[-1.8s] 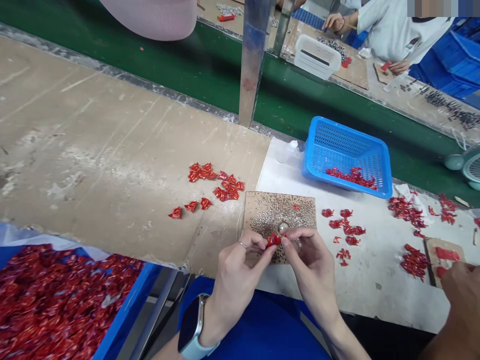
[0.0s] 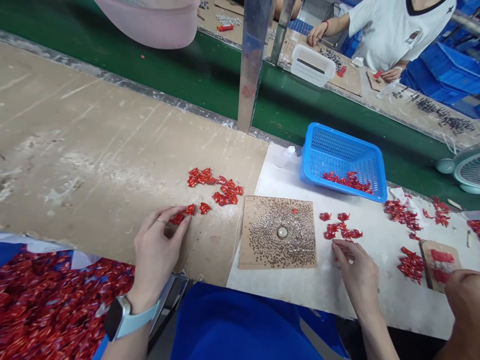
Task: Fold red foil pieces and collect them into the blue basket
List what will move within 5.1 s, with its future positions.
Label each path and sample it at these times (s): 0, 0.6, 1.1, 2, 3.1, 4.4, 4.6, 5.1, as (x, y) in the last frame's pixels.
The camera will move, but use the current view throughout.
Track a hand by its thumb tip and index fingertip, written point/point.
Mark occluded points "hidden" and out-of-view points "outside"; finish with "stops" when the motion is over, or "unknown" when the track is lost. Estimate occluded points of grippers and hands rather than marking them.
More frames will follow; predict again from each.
red foil piece: (177, 218) (212, 230) (224, 233) (227, 235) (271, 245) (336, 240) stops
red foil piece: (190, 210) (190, 210) (190, 210) (190, 210) (190, 210) (192, 210) (193, 210) (206, 225)
small red foil part: hidden hidden (337, 260) (282, 232) (276, 245) hidden hidden hidden
left hand: (189, 214)/(186, 208) (215, 232)/(208, 228) (225, 234)/(224, 227) (224, 238)/(231, 230) (265, 249)/(268, 243) (206, 218)/(203, 207) (203, 212)/(200, 203) (212, 226)/(207, 222)
right hand: (335, 241)/(332, 243) (330, 242)/(329, 247) (332, 244)/(330, 245) (285, 234)/(281, 230) (280, 246)/(276, 240) (347, 244)/(344, 241) (344, 256)/(339, 253) (337, 256)/(332, 257)

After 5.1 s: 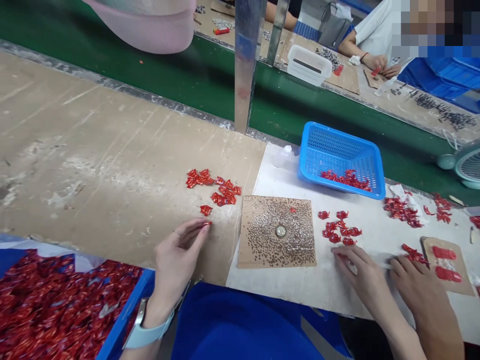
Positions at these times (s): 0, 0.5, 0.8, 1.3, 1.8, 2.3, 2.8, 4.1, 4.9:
red foil piece: (204, 225) (217, 231) (224, 235) (223, 240) (220, 236) (240, 231) (265, 243) (356, 251) (356, 251)
red foil piece: (205, 210) (205, 210) (205, 210) (205, 210) (205, 210) (205, 210) (205, 210) (205, 210) (210, 221)
small red foil part: hidden (323, 245) (297, 234) (281, 231) (288, 234) (290, 240) (271, 242) hidden hidden
left hand: (209, 226)/(205, 223) (221, 235)/(220, 227) (230, 240)/(225, 229) (222, 238)/(229, 237) (218, 238)/(226, 232) (238, 235)/(242, 227) (263, 247)/(270, 237) (222, 225)/(225, 217) (217, 223)/(214, 219)
right hand: (336, 255)/(331, 256) (322, 245)/(319, 239) (299, 234)/(296, 229) (285, 233)/(280, 228) (290, 232)/(287, 228) (293, 238)/(290, 232) (274, 241)/(275, 238) (361, 247)/(371, 253) (341, 254)/(338, 254)

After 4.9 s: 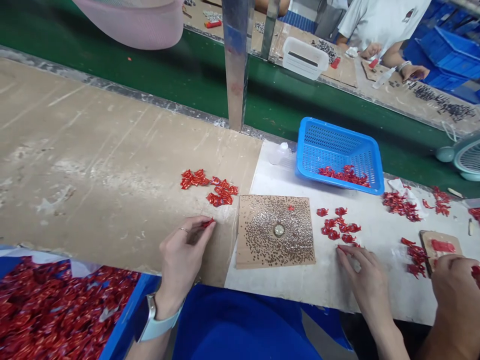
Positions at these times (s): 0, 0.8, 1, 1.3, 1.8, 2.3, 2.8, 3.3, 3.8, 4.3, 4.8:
red foil piece: (206, 223) (222, 233) (219, 234) (222, 232) (224, 234) (259, 240) (267, 244) (269, 245) (327, 243) (334, 237) (334, 237)
red foil piece: hidden hidden hidden hidden hidden hidden hidden hidden hidden (221, 206) (221, 219)
small red foil part: hidden hidden (316, 241) (294, 233) (279, 232) (289, 242) (273, 245) hidden hidden hidden hidden
small red foil part: hidden hidden hidden hidden hidden hidden hidden hidden hidden (344, 261) (323, 246)
left hand: (213, 224)/(210, 220) (210, 241)/(222, 237) (215, 242)/(213, 233) (222, 236)/(223, 229) (221, 238)/(226, 230) (257, 245)/(259, 236) (264, 248)/(262, 253) (266, 251)/(266, 260) (226, 223)/(226, 215) (218, 212)/(221, 203) (219, 224)/(219, 216)
right hand: (341, 252)/(338, 251) (325, 244)/(321, 244) (318, 242)/(315, 237) (295, 235)/(293, 230) (279, 231)/(278, 228) (293, 240)/(291, 235) (277, 242)/(278, 241) (275, 244)/(276, 242) (330, 239)/(334, 241) (346, 265)/(345, 263) (337, 257)/(336, 256)

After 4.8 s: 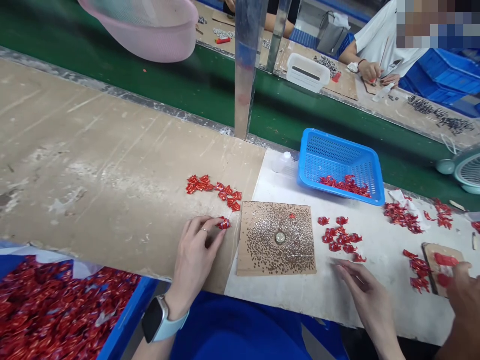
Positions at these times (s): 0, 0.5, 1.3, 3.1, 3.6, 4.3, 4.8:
red foil piece: (224, 224) (224, 227) (244, 238) (359, 269) (363, 272) (369, 277) (369, 277)
small red foil part: (324, 255) (301, 238) (288, 240) hidden hidden hidden hidden
left hand: (222, 229)/(222, 221) (224, 231)/(223, 222) (243, 242)/(245, 232) (206, 222)/(202, 218) unknown
right hand: (339, 267)/(337, 265) (303, 242)/(300, 237) (290, 240)/(287, 235) (365, 268)/(366, 269) (350, 267)/(337, 257) (334, 265)/(324, 259) (329, 264)/(321, 259)

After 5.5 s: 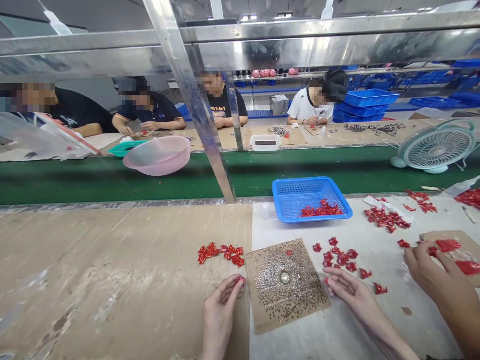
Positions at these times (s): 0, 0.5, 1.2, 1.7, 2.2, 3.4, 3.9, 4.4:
red foil piece: (241, 280) (258, 286) (246, 287) (267, 283) (279, 285) (295, 283) (365, 286) (365, 286)
small red foil part: (327, 281) (301, 275) (285, 277) (291, 278) (282, 283) hidden hidden hidden
left hand: (240, 281)/(238, 279) (260, 293)/(257, 281) (247, 287)/(245, 280) (267, 288)/(267, 280) (277, 290)/(274, 287) (284, 291)/(279, 282) unknown
right hand: (331, 279)/(320, 274) (304, 274)/(295, 268) (282, 278)/(286, 277) (292, 273)/(298, 274) (286, 281)/(292, 282) (303, 275)/(305, 278) (378, 284)/(377, 286) (355, 278)/(361, 259)

